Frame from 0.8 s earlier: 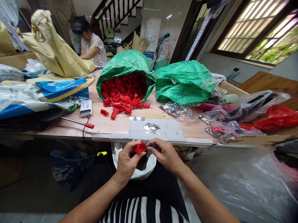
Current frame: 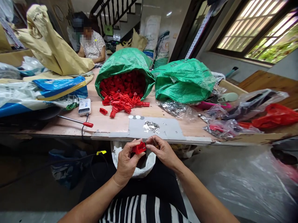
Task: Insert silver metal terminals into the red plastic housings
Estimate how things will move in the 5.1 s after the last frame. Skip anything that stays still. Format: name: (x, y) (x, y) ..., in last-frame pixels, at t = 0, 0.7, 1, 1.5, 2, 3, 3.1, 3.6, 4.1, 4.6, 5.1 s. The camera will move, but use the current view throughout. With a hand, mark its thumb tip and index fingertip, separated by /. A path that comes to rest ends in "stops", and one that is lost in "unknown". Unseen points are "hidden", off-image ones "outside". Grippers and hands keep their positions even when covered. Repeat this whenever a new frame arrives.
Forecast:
red plastic housing: (140, 148) (143, 154) (144, 157) (141, 149) (135, 146) (135, 148) (135, 148) (133, 142) (134, 137) (135, 135) (134, 134)
thin metal pick tool: (152, 144) (152, 144) (152, 150) (150, 144) hidden hidden hidden hidden (144, 136) (145, 137) (147, 134)
left hand: (143, 152)/(141, 144) (146, 157)/(147, 149) (148, 160)/(149, 151) (143, 151)/(141, 145) (139, 147)/(136, 143) (139, 148)/(136, 144) (139, 148)/(136, 144) (135, 142)/(133, 136) (135, 135)/(134, 128) stops
right hand: (147, 145)/(147, 144) (146, 150)/(149, 148) (149, 154)/(148, 150) (149, 148)/(145, 146) (150, 130)/(147, 130) (148, 129)/(147, 129) (148, 129)/(147, 129) (148, 126)/(147, 127) (141, 136)/(141, 139) (141, 139)/(140, 140) (144, 135)/(142, 133)

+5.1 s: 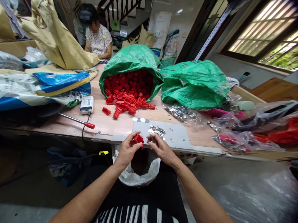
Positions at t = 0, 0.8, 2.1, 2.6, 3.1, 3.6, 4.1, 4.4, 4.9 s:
red plastic housing: (138, 140) (138, 140) (138, 141) (137, 145) (140, 151) (142, 155) (140, 155) (138, 153) hidden
thin metal pick tool: (153, 141) (146, 144) (144, 145) (147, 149) (148, 153) (149, 150) (149, 148) (148, 148) (146, 147)
left hand: (142, 143)/(140, 132) (141, 144)/(144, 135) (142, 145)/(142, 138) (140, 144)/(138, 143) (137, 145)/(140, 146) (141, 152)/(139, 148) (143, 160)/(141, 148) (141, 158)/(137, 144) (140, 160)/(140, 150)
right hand: (149, 142)/(147, 139) (148, 145)/(144, 144) (146, 145)/(142, 144) (148, 151)/(144, 141) (146, 156)/(140, 147) (151, 151)/(143, 153) (153, 146)/(147, 145) (151, 146)/(146, 145) (147, 140)/(143, 139)

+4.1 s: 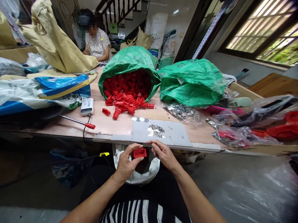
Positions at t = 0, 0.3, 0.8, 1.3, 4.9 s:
left hand: (143, 157)/(140, 146) (141, 156)/(136, 143) (140, 157)/(139, 148) (141, 165)/(141, 159) (126, 129)/(132, 131)
right hand: (152, 144)/(146, 143) (150, 143)/(145, 143) (146, 138)/(142, 137) (133, 117)/(131, 109) unknown

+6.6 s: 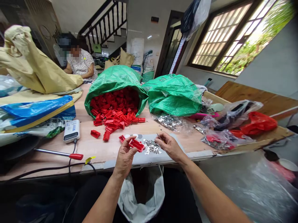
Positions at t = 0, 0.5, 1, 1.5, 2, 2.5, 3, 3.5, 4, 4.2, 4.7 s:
red plastic housing: (137, 145) (139, 149) (138, 150) (139, 150) (144, 160) (147, 161) (132, 149) (126, 145) (132, 149) (133, 150) (134, 151)
thin metal pick tool: (158, 137) (150, 146) (149, 148) (150, 147) (152, 152) (155, 156) (156, 151) (153, 149) (149, 147) (146, 150) (145, 154)
silver metal terminal: (155, 140) (145, 146) (144, 148) (144, 148) hidden hidden hidden hidden hidden hidden hidden
silver metal terminal: hidden hidden hidden hidden hidden hidden hidden hidden (142, 149) (140, 151) (139, 156)
left hand: (137, 147)/(135, 137) (142, 153)/(139, 144) (143, 154)/(140, 145) (142, 153)/(140, 145) (147, 160)/(146, 152) (150, 167)/(148, 158) (133, 152)/(129, 143) (126, 146)/(124, 137) (132, 149)/(130, 140) (133, 150)/(132, 140) (134, 152)/(135, 142)
right hand: (156, 139)/(157, 141) (146, 147)/(145, 147) (145, 149)/(144, 150) (146, 148)/(144, 150) (145, 154)/(148, 150) (151, 161)/(151, 156) (149, 154)/(149, 151) (147, 152)/(145, 153) (143, 149)/(143, 149) (140, 150)/(139, 151) (139, 157)/(139, 156)

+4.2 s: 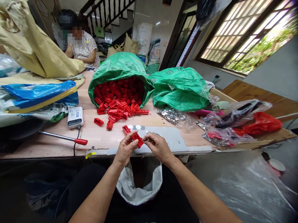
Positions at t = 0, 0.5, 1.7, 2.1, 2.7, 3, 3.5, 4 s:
red plastic housing: (137, 140) (139, 141) (136, 144) (136, 143) (138, 153) (141, 158) (143, 162) (145, 170)
thin metal pick tool: (150, 141) (149, 144) (143, 147) (141, 147) (147, 156) (150, 158) (153, 160) hidden
left hand: (138, 140)/(137, 131) (139, 142)/(139, 133) (140, 149)/(142, 139) (140, 148)/(142, 140) (138, 149)/(136, 149) (137, 151)/(140, 152) (138, 154)/(143, 155) (146, 166)/(143, 168)
right hand: (144, 141)/(143, 142) (143, 147)/(143, 146) (145, 148)/(141, 149) (142, 148)/(140, 149) (150, 157)/(144, 149) (149, 163)/(143, 153) (151, 164)/(146, 158) (154, 164)/(151, 166)

